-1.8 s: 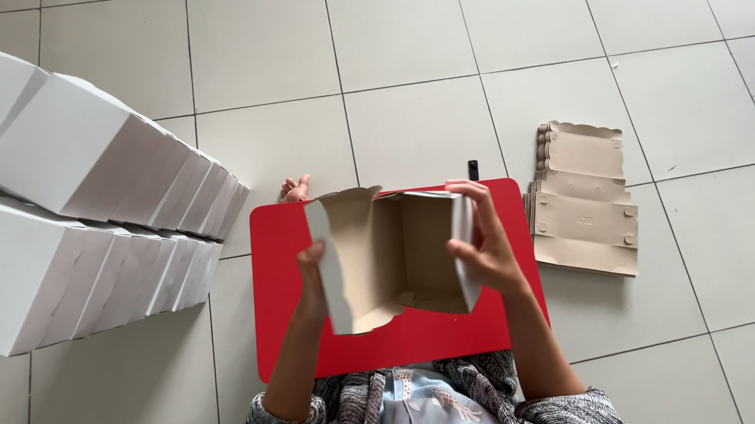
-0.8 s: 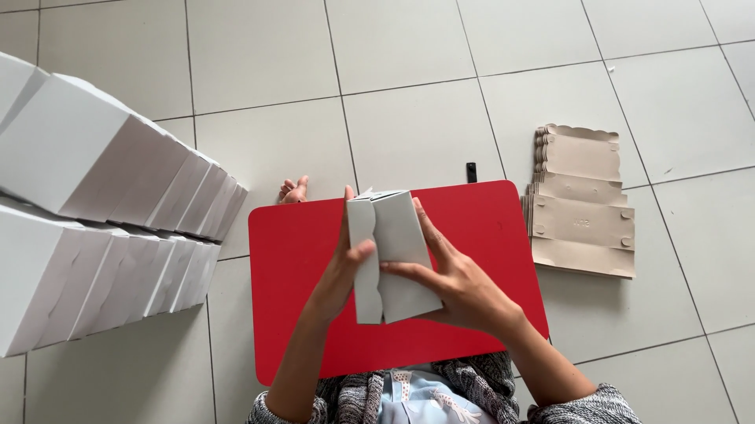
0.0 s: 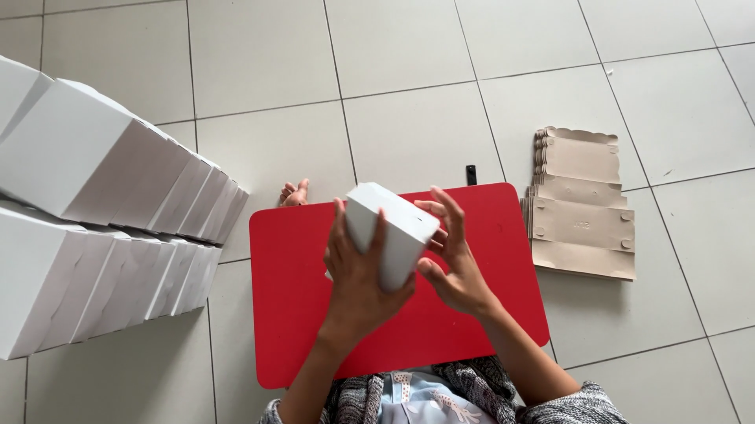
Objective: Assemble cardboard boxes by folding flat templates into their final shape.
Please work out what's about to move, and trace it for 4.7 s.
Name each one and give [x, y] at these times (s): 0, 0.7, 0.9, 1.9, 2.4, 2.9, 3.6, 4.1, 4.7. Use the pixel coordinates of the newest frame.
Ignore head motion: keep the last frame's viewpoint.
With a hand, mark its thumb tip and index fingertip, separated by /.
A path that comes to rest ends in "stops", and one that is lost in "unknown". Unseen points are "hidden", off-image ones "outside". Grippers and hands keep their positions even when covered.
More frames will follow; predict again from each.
white cardboard box: [387, 236] [333, 250] [309, 245] outside outside hidden hidden hidden hidden
left hand: [414, 279]/[376, 205] [366, 275]/[328, 243] [316, 288]/[266, 272] outside outside [228, 249]/[157, 229] [529, 246]/[548, 226] [508, 263]/[517, 254] [509, 274]/[518, 258]
right hand: [421, 268]/[432, 196] [379, 239]/[376, 227] [362, 237]/[361, 229] outside outside [316, 230]/[323, 178] [552, 291]/[553, 267] [543, 276]/[543, 259] [544, 269]/[546, 260]

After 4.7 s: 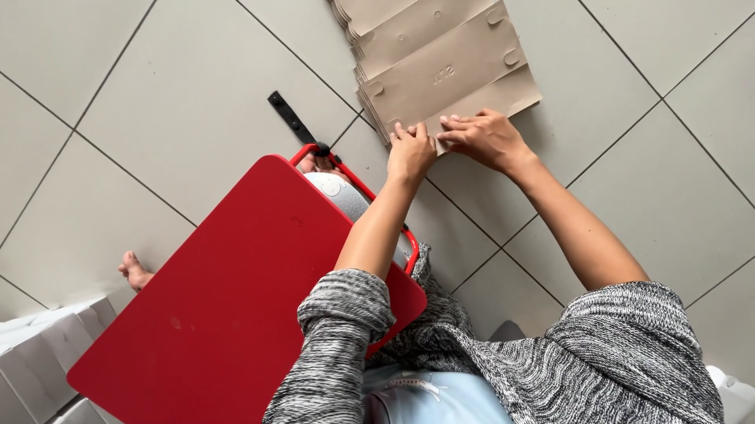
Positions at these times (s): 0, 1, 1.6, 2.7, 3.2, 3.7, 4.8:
white and brown cardboard box template: [434, 57] [424, 97] outside outside outside outside outside
left hand: [424, 164]/[422, 142] [429, 198]/[440, 147] [104, 331]/[118, 298] [322, 406]/[264, 376] outside [230, 327]/[178, 321] [229, 319]/[194, 302]
right hand: [447, 149]/[443, 137] [551, 16]/[546, 20] [359, 330]/[360, 324] [331, 387]/[301, 371] [321, 377]/[313, 370] [250, 323]/[206, 307] [221, 314]/[202, 291]

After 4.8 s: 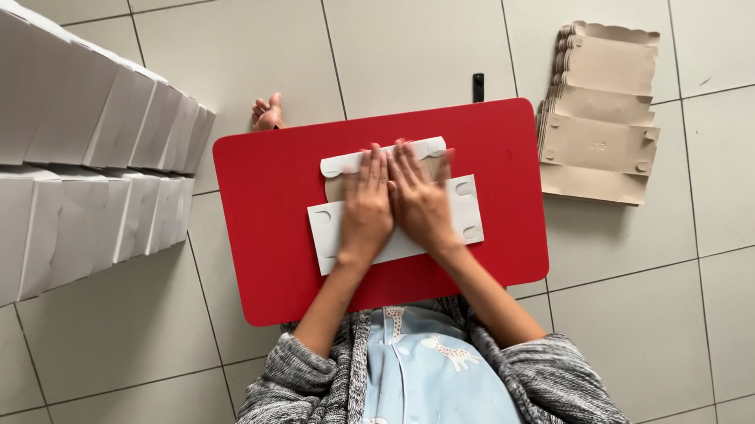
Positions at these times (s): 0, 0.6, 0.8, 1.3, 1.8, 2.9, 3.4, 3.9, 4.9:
white and brown cardboard box template: [393, 206] [401, 202] [407, 204] [374, 243] [341, 242] [376, 273] [376, 268] [356, 264] [369, 265]
left hand: [383, 186]/[377, 154] [350, 162]/[353, 156] [343, 186]/[328, 186] [438, 271]/[428, 266] [422, 275]/[420, 271] [391, 349]/[407, 354] [382, 398]/[375, 315] [394, 318]/[388, 306] [383, 327]/[383, 307]
right hand: [397, 175]/[395, 149] [446, 169]/[457, 150] [480, 185]/[489, 181] [466, 267]/[465, 270] [424, 267]/[433, 274] [497, 255]/[495, 197] [439, 298]/[436, 286] [416, 295]/[423, 290] [473, 319]/[497, 279]

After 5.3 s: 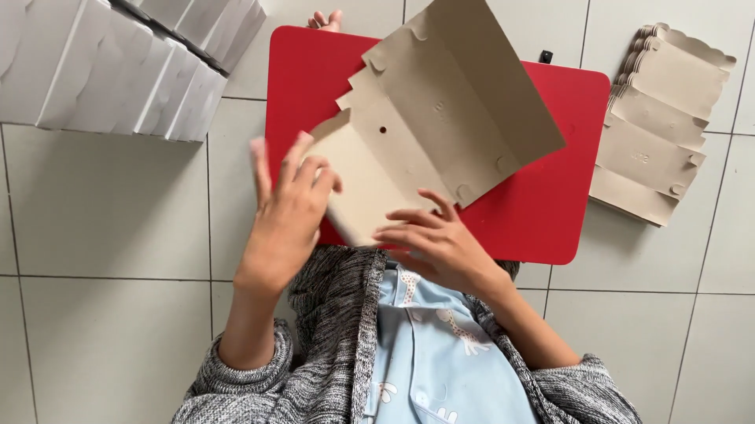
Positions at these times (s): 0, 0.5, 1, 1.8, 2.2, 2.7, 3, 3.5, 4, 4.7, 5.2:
white and brown cardboard box template: [425, 130] [413, 123] [408, 121] [370, 141] [366, 135] [367, 129] [381, 127] [384, 128] [368, 141] [357, 145] [340, 165]
left hand: [298, 206]/[338, 188] [425, 227]/[429, 181] [407, 195]/[428, 180] [419, 234]/[423, 208] [416, 204]/[409, 210] [418, 200]/[411, 204] [425, 200]/[423, 202] [421, 204]/[423, 199] [425, 217]/[438, 190] [399, 199]/[403, 190] [424, 200]/[413, 183]
right hand: [392, 252]/[384, 237] [537, 156]/[568, 132] [548, 122]/[548, 103] [413, 223]/[428, 177] [448, 216]/[475, 206] [445, 209]/[452, 203] [439, 208]/[449, 208] [446, 206]/[452, 215] [440, 196]/[441, 197] [429, 205]/[431, 199] [432, 200]/[426, 197]

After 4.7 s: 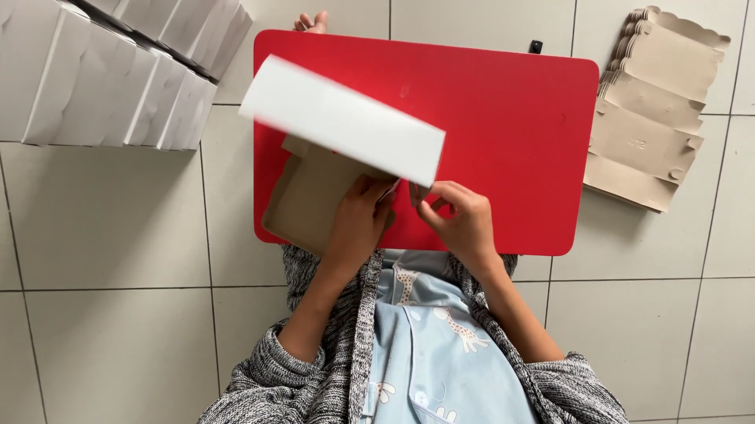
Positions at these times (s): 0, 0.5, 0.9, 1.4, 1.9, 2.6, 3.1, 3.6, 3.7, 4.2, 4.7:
white and brown cardboard box template: [344, 144] [327, 164] [333, 161] [351, 154] [339, 129] [434, 153] [433, 155] [423, 147] [425, 148] [449, 144] [435, 152]
left hand: [390, 196]/[394, 186] [413, 195]/[401, 179] [419, 209]/[403, 180] [422, 229]/[405, 185] [397, 186]/[408, 163] [463, 223]/[458, 216] [462, 238]/[458, 236] [440, 171]/[435, 171] [432, 153]/[436, 141] [419, 119]/[428, 131] [426, 147]/[425, 166]
right hand: [421, 201]/[422, 195] [421, 195]/[415, 192] [418, 202]/[415, 201] [415, 208]/[433, 202] [517, 200]/[488, 142] [510, 212]/[531, 139] [531, 178]/[522, 128] [455, 185]/[502, 131] [467, 180]/[504, 131] [526, 166]/[512, 159] [504, 170]/[491, 138]

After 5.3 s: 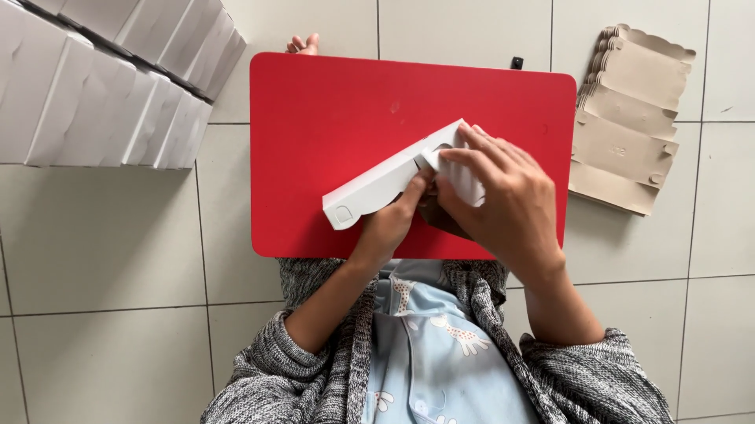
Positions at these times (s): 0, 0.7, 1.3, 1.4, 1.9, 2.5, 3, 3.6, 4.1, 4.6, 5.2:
white and brown cardboard box template: [419, 177] [419, 174] [422, 173] [423, 172] [426, 178] [434, 168] [431, 164] [445, 154] [461, 213] [440, 200] [424, 189]
left hand: [427, 172]/[433, 166] [430, 167]/[446, 168] [454, 206]/[448, 185] [457, 200]/[459, 185] [442, 196]/[451, 194] [453, 185]/[453, 188] [444, 185]/[442, 184] [431, 263]/[451, 248] [435, 206]/[423, 142] [419, 204]/[401, 135] [439, 220]/[389, 124]
right hand: [441, 177]/[447, 156] [445, 173]/[442, 154] [439, 178]/[443, 146] [441, 178]/[445, 145] [448, 205]/[481, 178] [481, 190]/[485, 197] [477, 199]/[475, 195] [522, 170]/[531, 146] [474, 158]/[484, 136] [449, 270]/[441, 210] [455, 257]/[490, 145]

